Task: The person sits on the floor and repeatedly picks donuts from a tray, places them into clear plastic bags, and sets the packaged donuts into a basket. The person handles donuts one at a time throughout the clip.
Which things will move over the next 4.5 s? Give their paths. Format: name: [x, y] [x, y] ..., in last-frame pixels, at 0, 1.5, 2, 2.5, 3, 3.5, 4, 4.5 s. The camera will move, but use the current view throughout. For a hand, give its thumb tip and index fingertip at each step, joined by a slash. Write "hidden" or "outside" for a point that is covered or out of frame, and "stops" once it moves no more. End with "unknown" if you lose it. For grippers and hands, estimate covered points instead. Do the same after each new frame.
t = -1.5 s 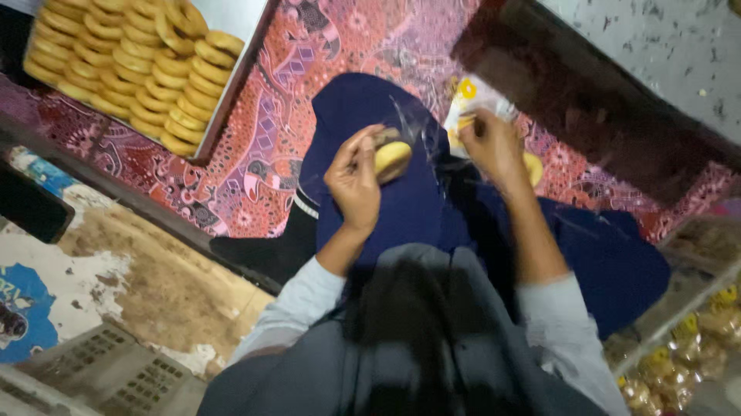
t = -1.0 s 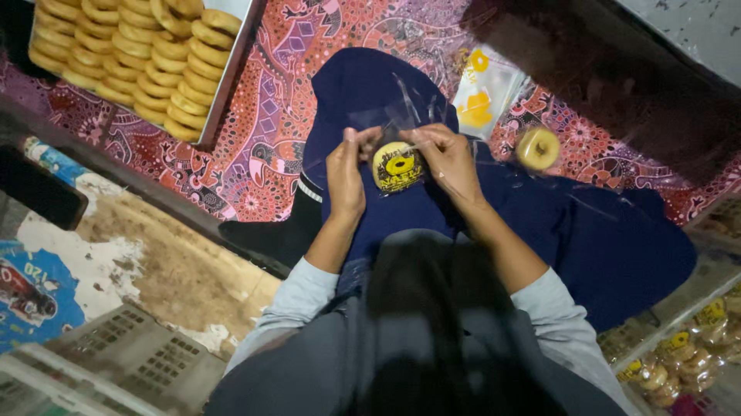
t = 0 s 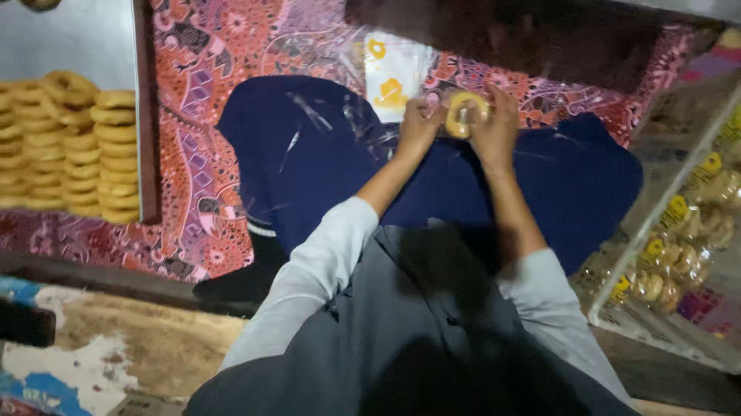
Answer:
pale donut with chocolate sprinkles: hidden hidden hidden outside outside outside [342, 31] [301, 190]
clear bag with yellow logo: hidden hidden [402, 40] outside outside outside [349, 29] [322, 172]
left hand: [449, 107]/[439, 107] [366, 5]/outside [395, 51]/[391, 43] [411, 32]/outside outside outside [392, 96]/[368, 52] [301, 148]/[315, 146]
right hand: [474, 106]/[489, 90] [569, 96]/[568, 86] [416, 57]/[413, 50] [429, 33]/outside outside [387, 28]/outside [379, 73]/[371, 11] [323, 171]/[328, 168]

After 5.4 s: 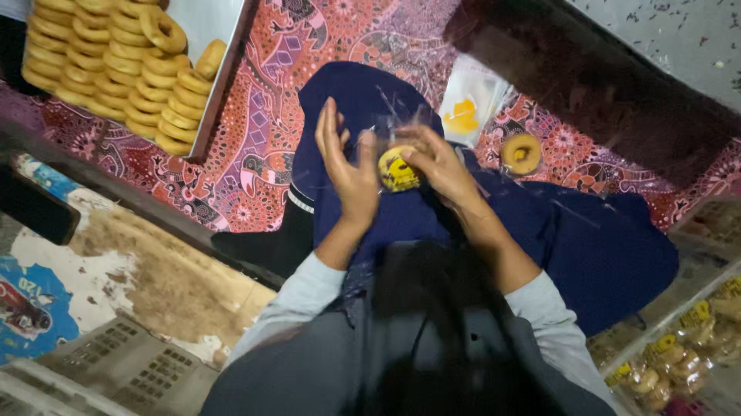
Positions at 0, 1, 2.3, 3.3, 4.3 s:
pale donut with chocolate sprinkles: [399, 169] [421, 153] [562, 152] hidden hidden
clear bag with yellow logo: [399, 165] [405, 148] [533, 148] hidden hidden
left hand: [364, 135]/[357, 116] [367, 132]/[372, 134] [536, 164]/[532, 139] [492, 81]/[492, 84] [501, 58]/[506, 44]
right hand: [402, 161]/[396, 139] [432, 118]/[424, 127] [592, 124]/[616, 103] outside [551, 138]/[582, 109]

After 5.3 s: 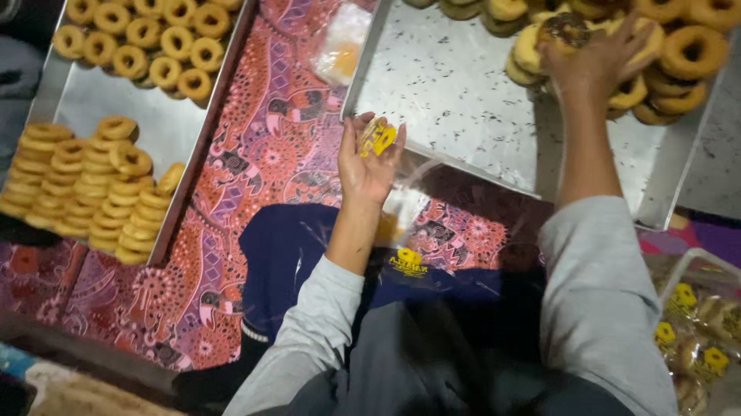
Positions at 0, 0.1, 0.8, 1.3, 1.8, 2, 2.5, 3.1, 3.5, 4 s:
golden donut with chocolate sprinkles: [565, 34] [572, 33] [418, 216] [416, 235] [416, 229] [396, 244] [389, 259] [384, 251] [385, 261] [390, 252]
clear bag with yellow logo: [377, 139] [378, 136] [385, 162] [388, 197] [392, 194] [370, 213] [358, 227] [364, 230] [362, 234] [366, 226]
left hand: [347, 122]/[366, 119] [343, 124]/[364, 119] [339, 140]/[372, 130] [342, 164]/[381, 143] [387, 202]/[408, 165] [333, 196]/[356, 163] [336, 187]/[338, 176] [354, 206]/[347, 193] [400, 294]/[359, 287] [392, 282]/[386, 277]
right hand: [543, 46]/[603, 34] [549, 54]/[607, 35] [413, 241]/[435, 203] [411, 262]/[439, 236] [399, 253]/[421, 226] [392, 274]/[403, 244] [389, 287]/[401, 266] [381, 291]/[391, 267] [390, 267]/[408, 245] [394, 273]/[407, 253]

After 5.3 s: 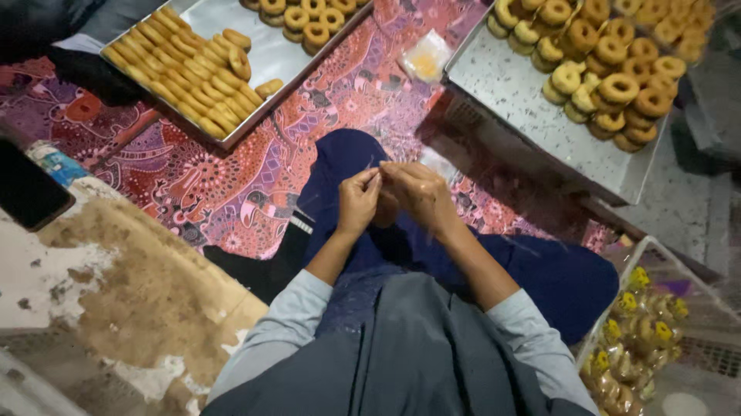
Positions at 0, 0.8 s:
golden donut with chocolate sprinkles: [386, 206] [368, 25]
clear bag with yellow logo: [384, 196] [365, 23]
left hand: [380, 177]/[383, 170] [291, 55]/[291, 48]
right hand: [396, 185]/[386, 170] [362, 25]/[363, 24]

